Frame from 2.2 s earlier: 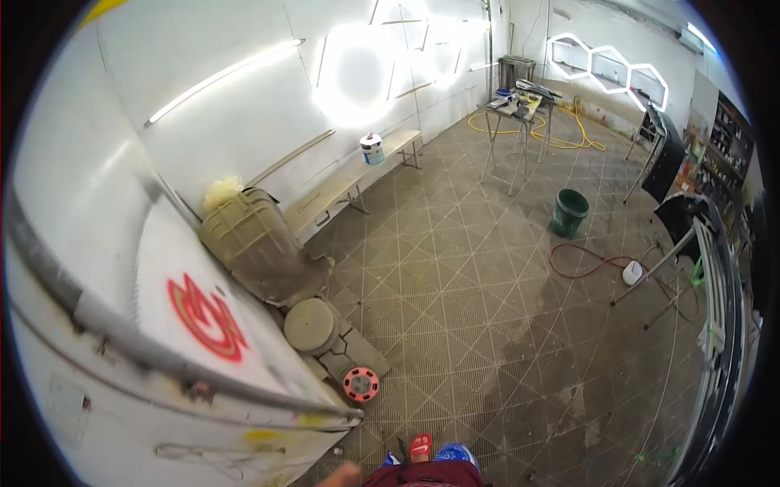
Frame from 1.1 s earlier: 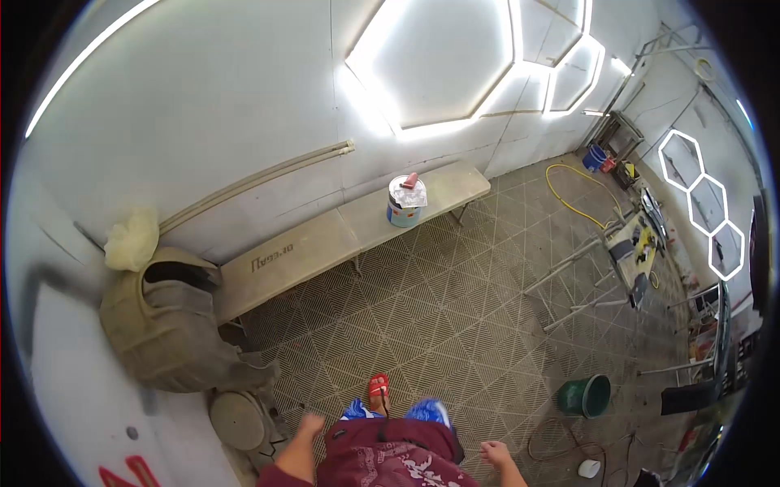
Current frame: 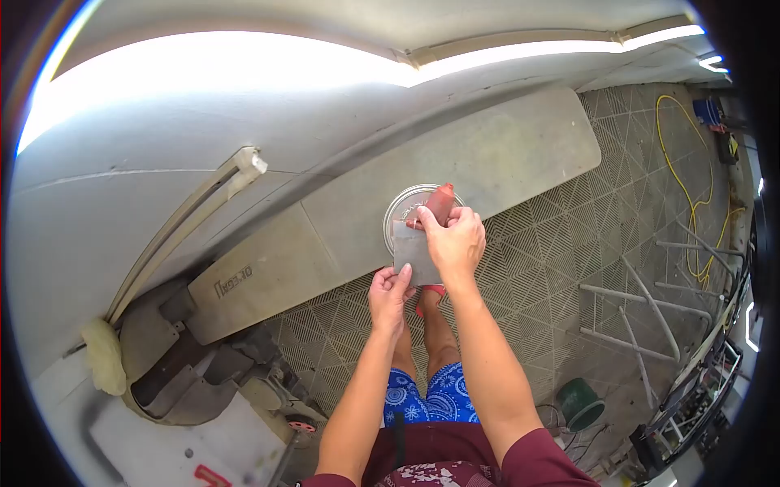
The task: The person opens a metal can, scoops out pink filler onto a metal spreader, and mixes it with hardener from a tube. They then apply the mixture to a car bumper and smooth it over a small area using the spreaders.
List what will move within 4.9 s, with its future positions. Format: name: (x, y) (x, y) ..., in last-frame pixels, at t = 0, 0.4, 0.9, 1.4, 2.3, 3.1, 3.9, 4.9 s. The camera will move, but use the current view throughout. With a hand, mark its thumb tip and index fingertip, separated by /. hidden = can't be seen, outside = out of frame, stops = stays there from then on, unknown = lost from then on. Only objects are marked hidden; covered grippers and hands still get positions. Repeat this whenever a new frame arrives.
red hardener tube: (438, 205) (443, 201) (495, 203) (478, 188) stops
flat metal spreader: (413, 254) (422, 256) (414, 291) (388, 308) (391, 319) (454, 315) (446, 313) (457, 307)
left hand: (406, 263)/(400, 264) (403, 264)/(400, 264) (377, 295)/(382, 286) (346, 307)/(367, 292) (359, 310)/(373, 299) (452, 306)/(456, 296) (446, 301)/(451, 294) (439, 301)/(455, 297)
right hand: (425, 208)/(455, 213) (431, 206)/(443, 190) (483, 204)/(489, 189) (476, 186)/(484, 181) (422, 269)/(392, 207) (397, 228)/(409, 192) (385, 205)/(408, 194) (515, 291)/(514, 283)

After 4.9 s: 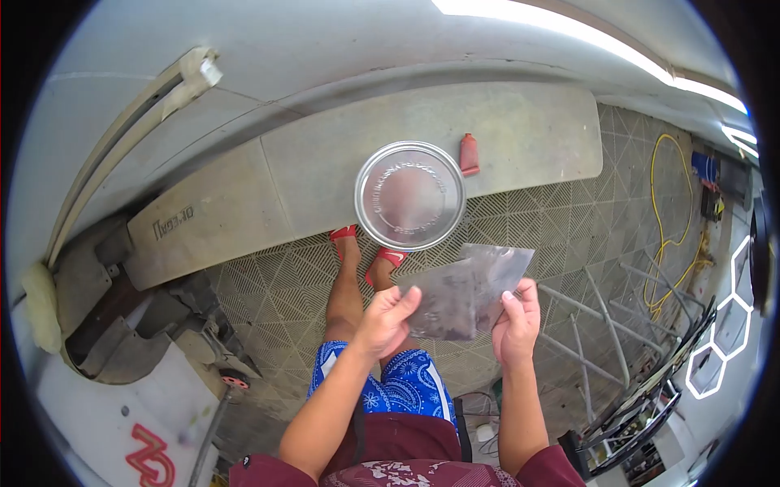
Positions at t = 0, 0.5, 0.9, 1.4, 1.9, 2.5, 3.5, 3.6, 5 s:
flat metal spreader: (436, 301) (369, 290) (373, 275) (404, 253) (409, 241) (433, 223) hidden hidden (308, 309)
flat metal spreader: (496, 278) (507, 226) (497, 220) (480, 209) (484, 246) (477, 260) (410, 311) (403, 326) (381, 352)
round metal can lid: (409, 196) (409, 196) (409, 196) (409, 196) (413, 196) (421, 207) (369, 243) (360, 255) (323, 199)
left hand: (412, 286)/(431, 284) (369, 217)/(361, 237) (367, 207)/(349, 205) (458, 216)/(465, 159) (464, 213)/(475, 185) (484, 201)/(488, 186) (366, 260)/(397, 274) (349, 276)/(372, 290) (274, 270)/(294, 288)
right hand: (506, 291)/(508, 281) (510, 213)/(516, 205) (492, 205)/(502, 195) (473, 201)/(474, 184) (484, 226)/(492, 230) (510, 245)/(489, 233) (430, 290)/(404, 288) (426, 295)/(398, 295) (389, 356)/(379, 327)

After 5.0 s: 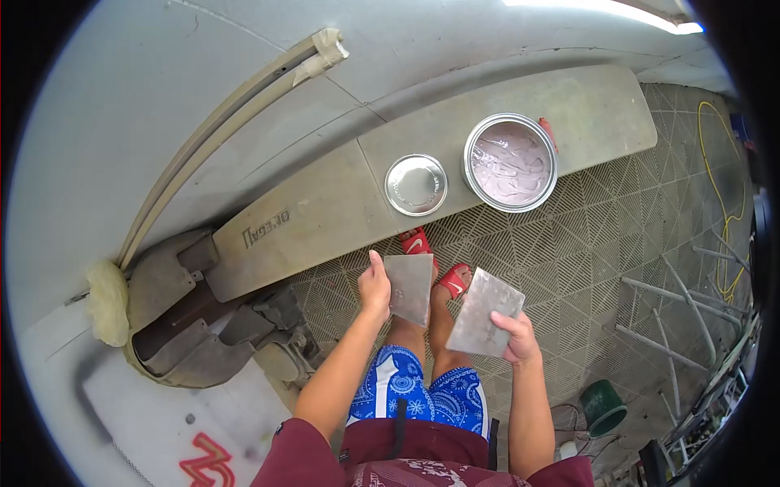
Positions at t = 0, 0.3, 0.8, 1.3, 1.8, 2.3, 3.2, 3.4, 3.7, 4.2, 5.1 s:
flat metal spreader: (407, 287) (410, 285) (391, 291) (363, 460) outside outside outside outside outside outside outside
flat metal spreader: (486, 313) (473, 306) (472, 283) (450, 470) outside outside outside outside outside outside hidden
left hand: (373, 248)/(392, 268) (390, 252)/(403, 268) (381, 284)/(384, 271) (340, 463)/(348, 442) outside outside outside outside outside outside outside
right hand: (495, 315)/(483, 289) (482, 303)/(477, 285) (482, 277)/(477, 263) (472, 479)/(426, 481) outside outside outside outside outside unknown

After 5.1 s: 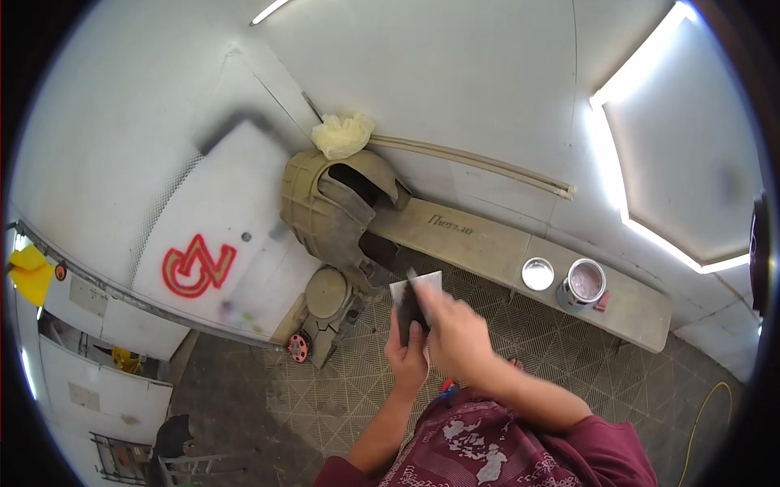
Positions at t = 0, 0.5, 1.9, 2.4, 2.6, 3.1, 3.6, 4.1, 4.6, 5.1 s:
flat metal spreader: (412, 303) (393, 320) (431, 255) (482, 295) (460, 309) (465, 400) (467, 392) (452, 380) (477, 308) (466, 334)
flat metal spreader: (420, 298) (499, 301) (479, 356) (603, 300) (600, 287) (591, 281) (589, 283) (591, 287) (593, 288) (585, 284)
left hand: (418, 323)/(410, 296) (368, 319)/(364, 299) (419, 254)/(435, 238) (478, 286)/(485, 280) (459, 304)/(461, 298) (467, 400)/(461, 394) (471, 389)/(464, 387) (456, 376)/(447, 372) (478, 307)/(472, 304) (469, 330)/(465, 328)
right hand: (436, 322)/(427, 276) (498, 301)/(496, 287) (482, 347)/(485, 346) (604, 298)/(609, 291) (605, 281)/(609, 275) (595, 271)/(592, 268) (592, 274)/(591, 270) (592, 278)/(596, 273) (596, 278)/(595, 272) (588, 277)/(589, 271)

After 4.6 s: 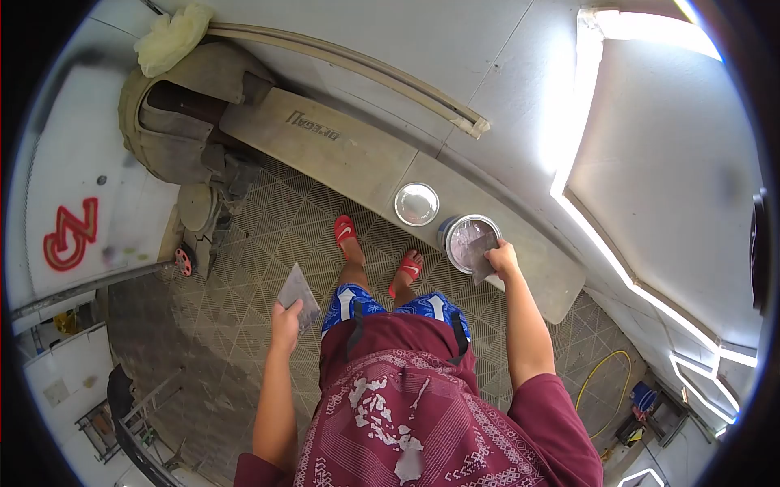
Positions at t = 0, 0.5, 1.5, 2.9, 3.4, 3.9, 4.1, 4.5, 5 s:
flat metal spreader: (299, 296) (289, 323) (407, 264) (417, 264) (461, 249) (409, 279) (350, 321) (253, 376) (190, 429)
flat metal spreader: (481, 259) (472, 251) (503, 271) (504, 271) (518, 284) (481, 306) (432, 322) (343, 390) (252, 422)
left hand: (297, 298)/(295, 286) (292, 321)/(291, 312) (405, 244)/(412, 237) (409, 242)/(411, 238) (457, 224)/(474, 223) (389, 254)/(403, 224) (322, 300)/(334, 259) (221, 362)/(231, 327) (169, 418)/(173, 401)
right hand: (489, 250)/(492, 237) (477, 246)/(484, 232) (507, 268)/(512, 253) (508, 268)/(513, 254) (530, 298)/(529, 282) (469, 315)/(452, 310) (426, 342)/(401, 343) (344, 395)/(314, 407) (266, 422)/(241, 429)

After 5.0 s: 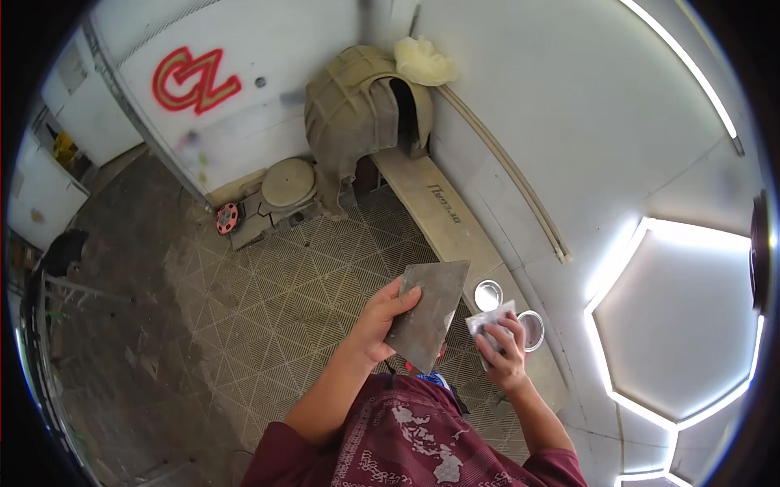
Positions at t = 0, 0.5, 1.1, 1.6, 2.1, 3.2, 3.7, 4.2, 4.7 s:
flat metal spreader: (427, 313) (396, 321) (454, 291) (515, 305) (478, 303) (450, 292) (445, 287) (451, 280) (471, 277)
flat metal spreader: (492, 330) (481, 320) (532, 300) (533, 297) (534, 295) (474, 327) (483, 298) (473, 312) (510, 324)
round metal can lid: (487, 296) (487, 296) (487, 296) (487, 296) (487, 296) (487, 296) (489, 293) (468, 302) (493, 314)
left hand: (418, 287)/(432, 275) (383, 293)/(396, 277) (449, 268)/(455, 255) (510, 281)/(510, 269) (471, 280)/(472, 268) (444, 280)/(444, 275) (438, 281)/(446, 280) (447, 275)/(453, 272) (468, 270)/(476, 271)
right hand: (478, 345)/(476, 335) (456, 341)/(454, 337) (552, 282)/(547, 259) (555, 275)/(518, 264) (548, 280)/(542, 281) (487, 305)/(494, 308) (485, 285)/(506, 280) (480, 294)/(489, 300) (514, 314)/(513, 312)

